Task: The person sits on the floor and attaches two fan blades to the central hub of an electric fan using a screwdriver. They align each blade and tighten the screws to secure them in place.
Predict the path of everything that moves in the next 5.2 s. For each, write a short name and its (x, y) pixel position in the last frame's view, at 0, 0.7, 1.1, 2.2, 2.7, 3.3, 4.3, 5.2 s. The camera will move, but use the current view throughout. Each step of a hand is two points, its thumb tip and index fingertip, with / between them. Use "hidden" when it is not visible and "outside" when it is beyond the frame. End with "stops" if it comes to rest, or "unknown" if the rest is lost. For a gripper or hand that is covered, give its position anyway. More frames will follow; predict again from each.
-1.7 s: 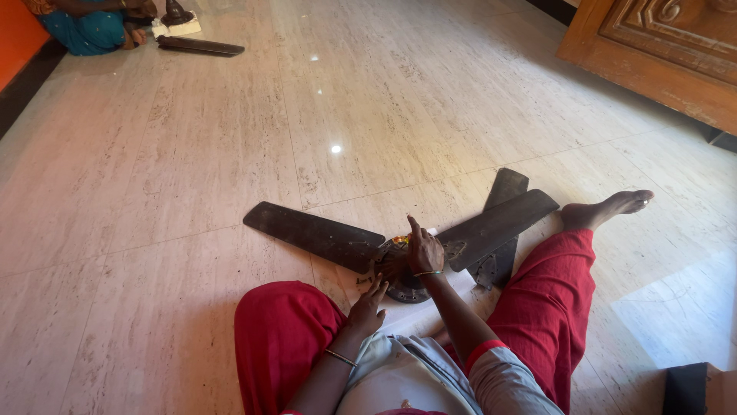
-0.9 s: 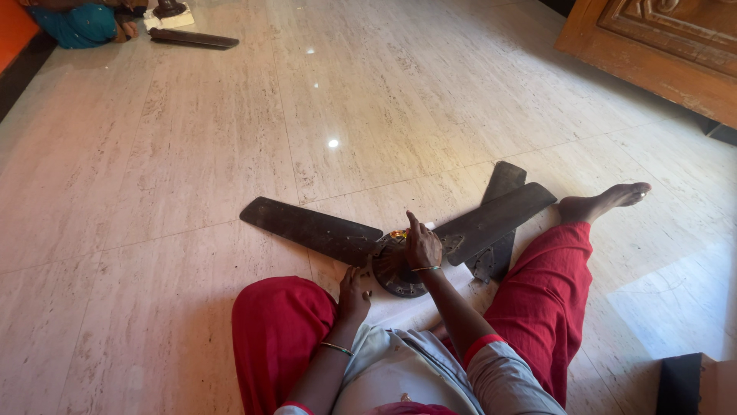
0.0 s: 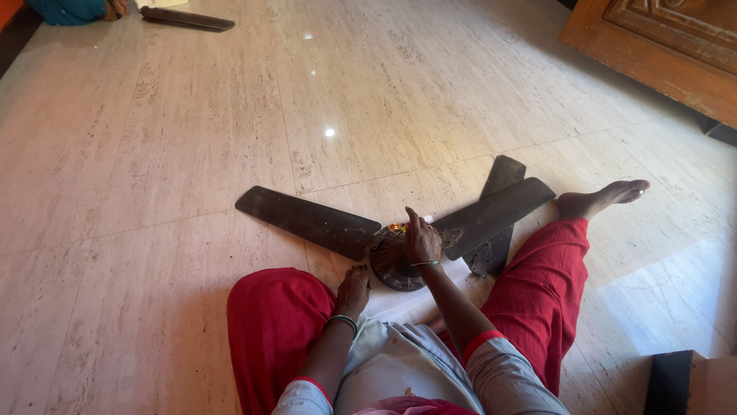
dark brown fan blade: (309, 221) (309, 221) (302, 217) (300, 220) (290, 225) (291, 228) stops
yellow screwdriver: (402, 227) (404, 224) (405, 225) (423, 230) (407, 320) (418, 302) (425, 313) (425, 312)
left hand: (367, 288)/(366, 285) (363, 250)/(362, 245) (365, 238)/(364, 235) (326, 240)/(325, 239) (317, 241)/(314, 241) (318, 244)/(316, 243) (323, 246)/(323, 245) (327, 247)/(327, 246)
right hand: (409, 225)/(409, 207) (402, 225)/(409, 215) (402, 226)/(409, 216) (429, 234)/(427, 225) (406, 278)/(405, 290) (408, 278)/(415, 286) (413, 282)/(419, 289) (414, 282)/(418, 290)

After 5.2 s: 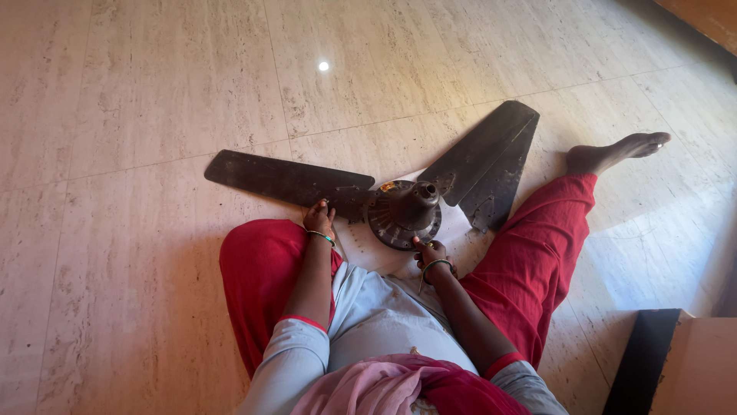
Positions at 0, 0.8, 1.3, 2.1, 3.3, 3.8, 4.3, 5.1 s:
yellow screwdriver: (424, 265) (424, 270) (423, 252) (420, 253) (424, 253) (420, 255) (414, 240) (382, 171)
left hand: (325, 197)/(325, 196) (373, 191)/(375, 190) (375, 194)/(376, 191) (370, 195)/(376, 193) (373, 194)/(376, 191) (372, 193)/(376, 191) (376, 193)/(376, 192) (370, 197)/(367, 189)
right hand: (414, 235)/(418, 243) (413, 237)/(419, 243) (418, 244)/(437, 233) (417, 247)/(436, 234) (422, 248)/(436, 240) (415, 254)/(420, 252) (409, 224)/(409, 213) (393, 162)/(388, 153)

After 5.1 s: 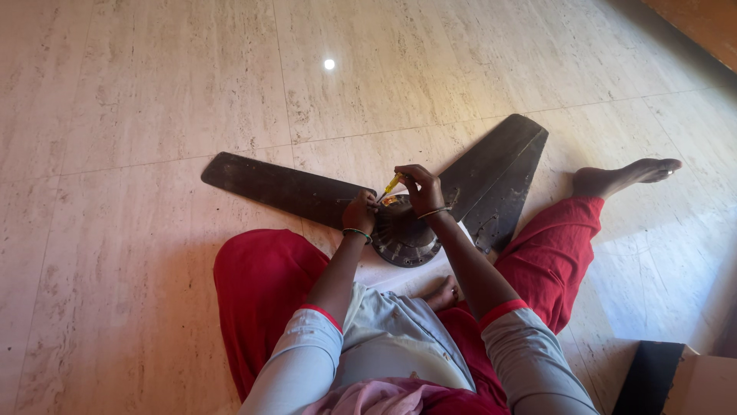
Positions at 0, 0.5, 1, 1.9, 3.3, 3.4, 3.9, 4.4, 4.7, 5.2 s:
left hand: (375, 208)/(372, 200) (371, 206)/(375, 198) (372, 217)/(374, 198) (379, 254)/(379, 225) (391, 263)/(382, 224) (392, 263)/(382, 224) (391, 265)/(382, 225) (389, 266)/(380, 227) (389, 267)/(379, 228) (385, 271)/(378, 228)
right hand: (402, 177)/(398, 168) (401, 184)/(398, 175) (404, 184)/(401, 176) (405, 186)/(398, 176) (403, 183)/(397, 175) (402, 183)/(397, 175) (403, 182)/(397, 174) (393, 187)/(388, 181) stops

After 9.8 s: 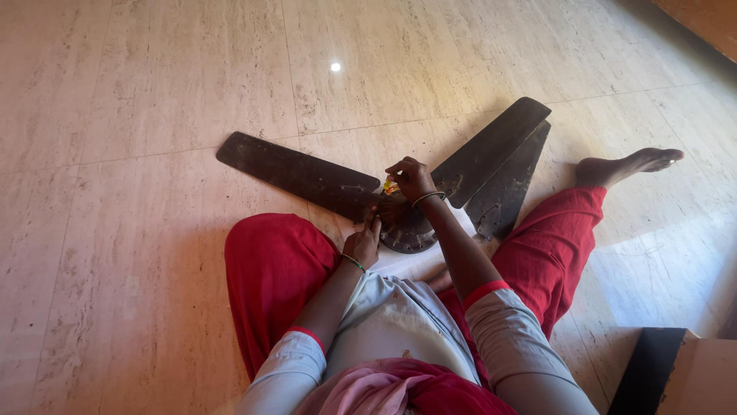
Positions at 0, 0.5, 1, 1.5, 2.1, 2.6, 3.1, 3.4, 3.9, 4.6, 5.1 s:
dark brown fan blade: (298, 175) (298, 171) (298, 171) (293, 158) stops
yellow screwdriver: (387, 187) (387, 185) (376, 193) (370, 183) (386, 179) (393, 171) (391, 178) stops
left hand: (374, 247)/(376, 215) (375, 246)/(376, 215) (376, 245)/(377, 214) (364, 205)/(361, 190) (374, 198)/(373, 191) (386, 254)/(381, 219) stops
right hand: (389, 177)/(388, 171) (387, 177)/(385, 169) (393, 177)/(386, 168) (393, 179)/(389, 171) (393, 178)/(393, 154) (402, 166)/(400, 151) (395, 172)/(393, 160) stops

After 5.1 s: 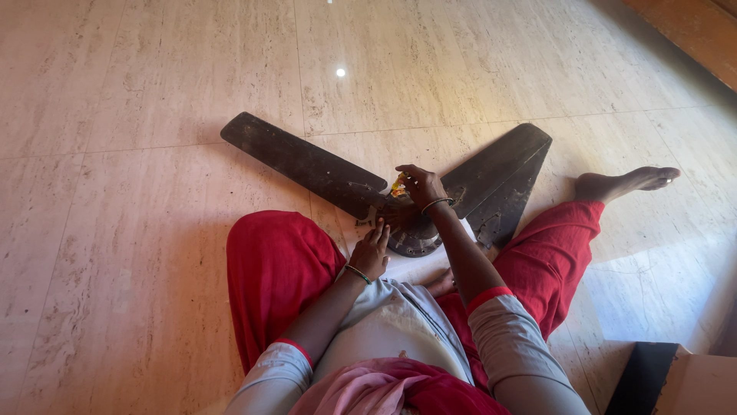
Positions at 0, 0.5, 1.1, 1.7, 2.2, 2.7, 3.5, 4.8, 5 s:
right hand: (402, 180)/(399, 168) (402, 180)/(399, 170) (389, 178)/(387, 175) (388, 179)/(393, 176) (396, 176)/(391, 170) (392, 181)/(390, 171) (387, 181)/(394, 176) (398, 179)/(395, 168) (395, 178)/(394, 170)

